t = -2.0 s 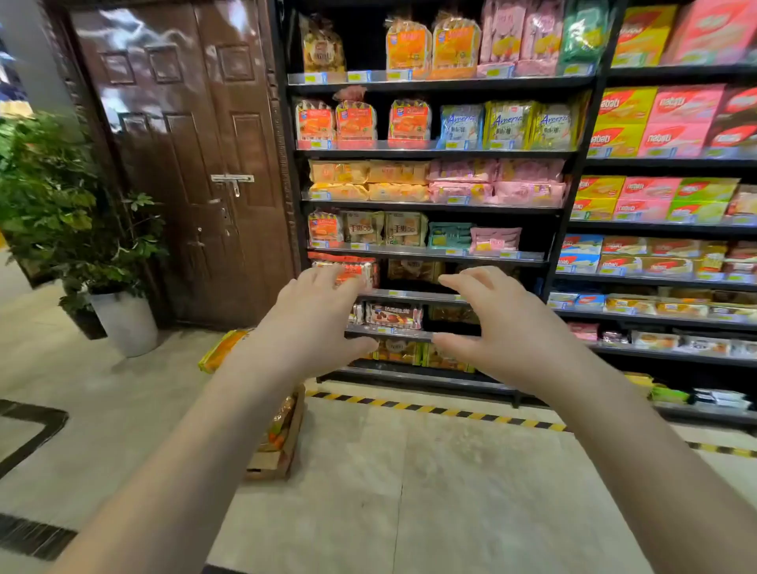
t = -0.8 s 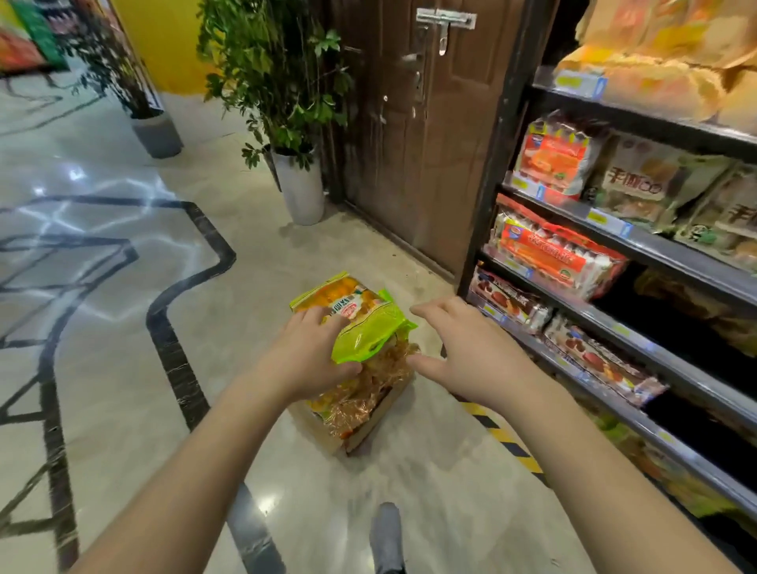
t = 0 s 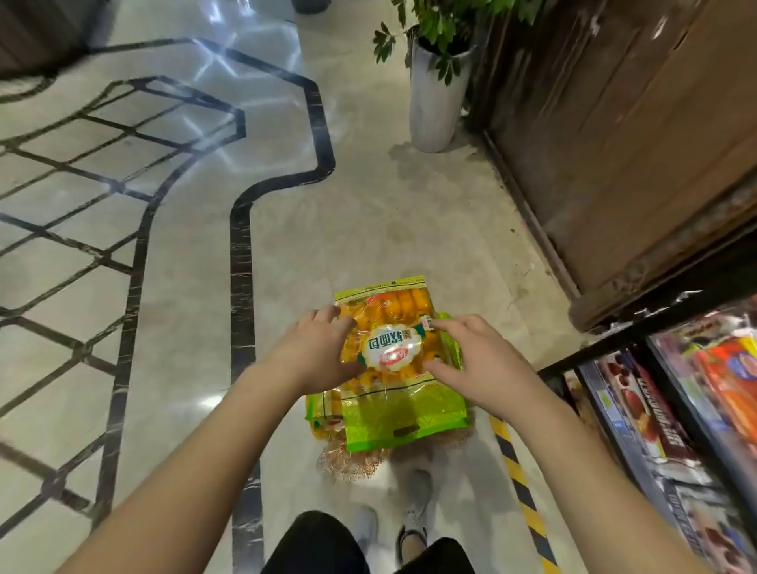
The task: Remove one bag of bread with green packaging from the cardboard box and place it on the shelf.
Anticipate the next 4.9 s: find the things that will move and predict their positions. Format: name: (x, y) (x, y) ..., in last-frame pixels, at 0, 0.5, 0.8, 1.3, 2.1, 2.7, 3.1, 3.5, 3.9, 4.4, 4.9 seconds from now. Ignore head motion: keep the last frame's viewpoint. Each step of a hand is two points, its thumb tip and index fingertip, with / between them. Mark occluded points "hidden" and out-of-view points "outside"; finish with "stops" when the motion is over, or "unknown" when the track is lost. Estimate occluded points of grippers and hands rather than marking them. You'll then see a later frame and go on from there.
green bread bag with carry handle: (394, 359) (394, 359) (392, 360) (392, 369) (393, 374) (435, 362) (511, 369) (587, 457) outside outside outside
left hand: (366, 364)/(354, 317) (372, 332)/(359, 298) (385, 316)/(381, 284) (387, 316)/(372, 301) (364, 328)/(366, 324) (381, 325)/(382, 322) (449, 327)/(440, 317) (518, 390)/(507, 377) (594, 567)/(592, 530) outside outside/(604, 561)
right hand: (424, 360)/(431, 316) (433, 354)/(442, 328) (436, 372)/(456, 349) (433, 403)/(454, 405) (414, 401)/(426, 397) (479, 388)/(485, 379) (580, 401)/(573, 388) (677, 533)/(678, 512) outside outside outside

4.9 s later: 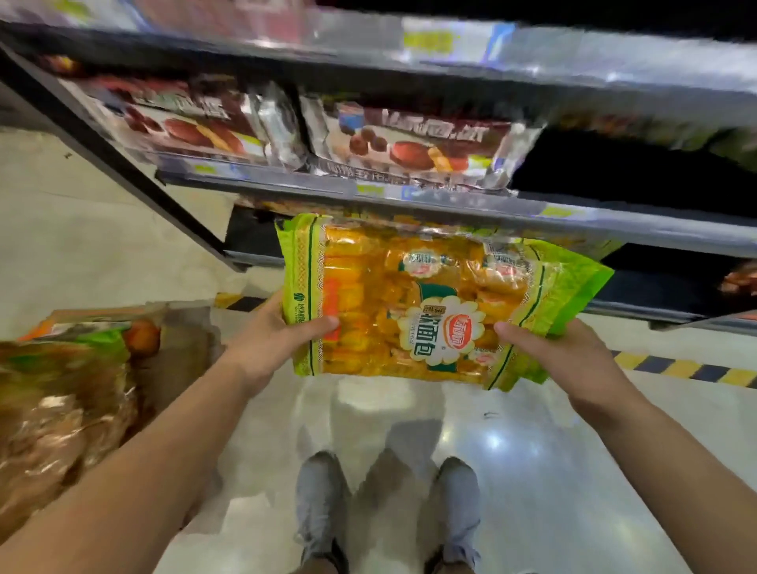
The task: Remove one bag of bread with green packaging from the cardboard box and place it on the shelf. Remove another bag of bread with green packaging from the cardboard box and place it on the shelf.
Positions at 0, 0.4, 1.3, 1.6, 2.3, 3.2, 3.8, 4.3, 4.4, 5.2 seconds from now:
green bread bag with carry handle: (426, 308) (410, 294) (413, 241) (414, 236) (413, 233) (411, 233) (359, 215) (359, 215) hidden hidden
left hand: (340, 321)/(326, 289) (362, 304)/(350, 277) (358, 231)/(357, 218) (361, 232)/(355, 213) (362, 245)/(347, 226) (366, 241)/(353, 225) (313, 279)/(299, 211) unknown
right hand: (499, 324)/(500, 308) (459, 304)/(460, 290) (458, 235)/(464, 227) (449, 236)/(468, 227) (449, 247)/(463, 242) (455, 248)/(467, 249) (399, 270)/(386, 211) unknown

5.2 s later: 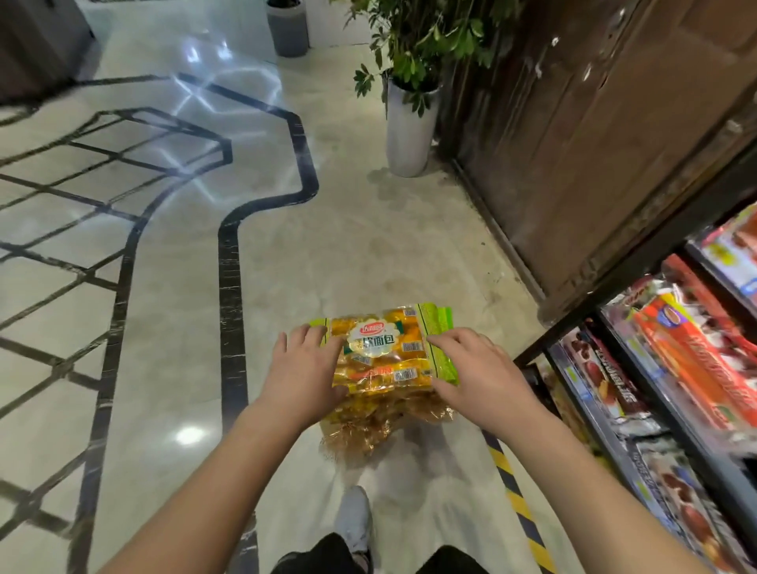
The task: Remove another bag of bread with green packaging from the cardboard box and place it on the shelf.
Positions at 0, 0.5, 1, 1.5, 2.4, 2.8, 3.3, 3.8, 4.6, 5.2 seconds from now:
green bread bag: (378, 349) (378, 349) (381, 366) (381, 376) (384, 369) (388, 359) (417, 340) (487, 397) outside outside
left hand: (350, 385)/(343, 334) (352, 350)/(343, 315) (346, 347)/(321, 323) (339, 343)/(314, 354) (346, 336)/(340, 343) (355, 333)/(345, 334) (388, 308)/(369, 301) (447, 363)/(447, 345) outside outside
right hand: (431, 375)/(428, 331) (423, 338)/(420, 305) (423, 338)/(426, 316) (425, 336)/(445, 339) (419, 327)/(424, 329) (432, 323)/(430, 318) (481, 310)/(475, 304) (563, 438)/(581, 425) outside outside

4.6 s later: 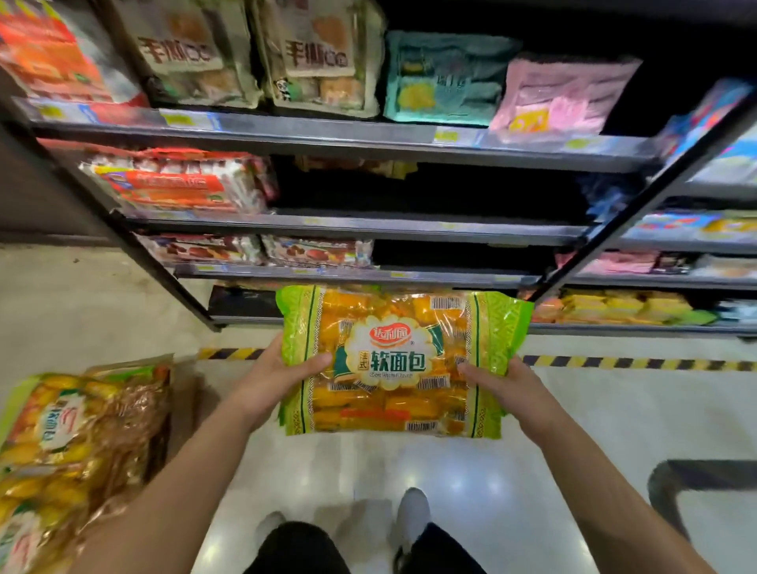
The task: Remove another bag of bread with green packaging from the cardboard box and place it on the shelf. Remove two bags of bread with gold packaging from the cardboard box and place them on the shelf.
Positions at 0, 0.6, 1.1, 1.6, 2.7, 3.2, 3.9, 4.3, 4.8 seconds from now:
green bread bag: (396, 361) (426, 330) (417, 321) (419, 295) (416, 292) (412, 290) (414, 298) (372, 303) (372, 303)
left hand: (336, 361)/(324, 332) (392, 324)/(376, 309) (391, 334)/(383, 320) (394, 315)/(378, 300) (396, 309)/(370, 298) (388, 304)/(369, 299) (392, 319)/(377, 300) (405, 304)/(397, 279) (379, 301)/(344, 263)
right hand: (458, 362)/(465, 346) (476, 329)/(474, 320) (453, 330)/(454, 324) (451, 317)/(456, 313) (442, 304)/(451, 298) (437, 300)/(443, 296) (438, 312)/(451, 304) (441, 303)/(438, 280) (404, 280)/(387, 238)

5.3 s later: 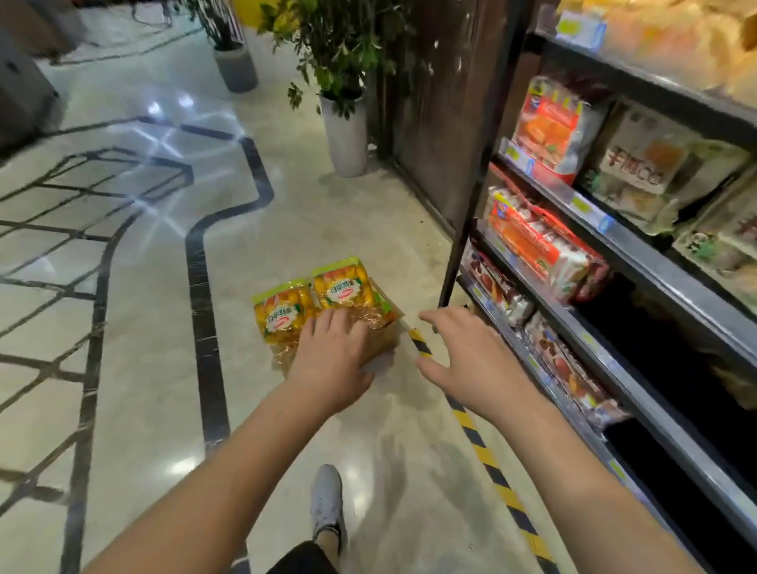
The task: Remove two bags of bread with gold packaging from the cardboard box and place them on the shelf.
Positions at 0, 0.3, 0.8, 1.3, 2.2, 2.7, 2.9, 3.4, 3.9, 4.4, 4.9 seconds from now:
gold-topped bread bag: (347, 292) (347, 292) (347, 292) (347, 292) (351, 311) (349, 295) (354, 284) (330, 273) (271, 300) (228, 337) (227, 335)
left hand: (379, 367)/(363, 326) (301, 316)/(283, 293) (289, 286)/(279, 267) (305, 286)/(293, 273) (304, 300)/(296, 288) (319, 284)/(308, 262) (332, 268)/(319, 230) (319, 257)/(313, 244) (261, 261)/(247, 265) (219, 302)/(212, 303) (217, 296)/(211, 302)
right hand: (416, 352)/(419, 307) (333, 302)/(338, 269) (319, 268)/(324, 248) (342, 267)/(345, 254) (344, 292)/(362, 296) (348, 272)/(356, 270) (348, 257)/(347, 248) (323, 240)/(311, 233) (289, 238)/(304, 216) (278, 309)/(306, 323) (282, 301)/(299, 314)

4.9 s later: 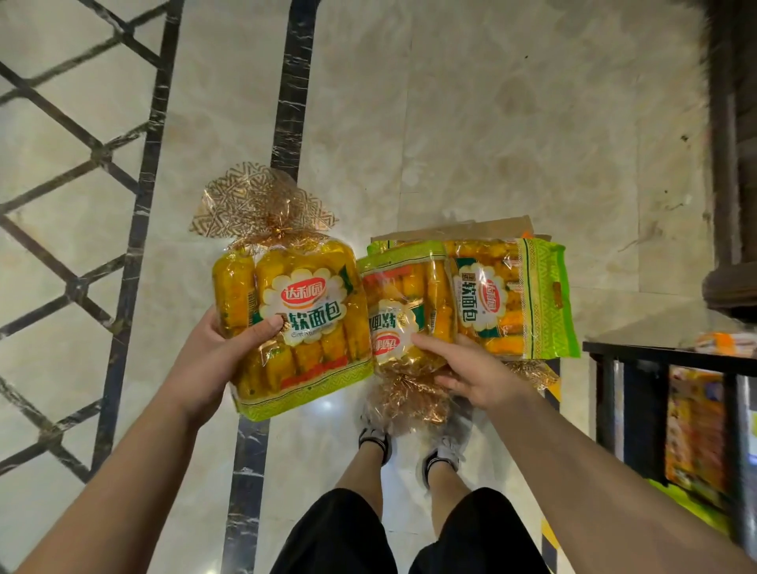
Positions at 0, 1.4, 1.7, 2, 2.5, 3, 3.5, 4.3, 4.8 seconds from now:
gold-topped bread bag: (293, 315) hidden hidden hidden hidden hidden outside outside outside
gold-topped bread bag: (406, 314) hidden hidden hidden hidden hidden outside outside outside

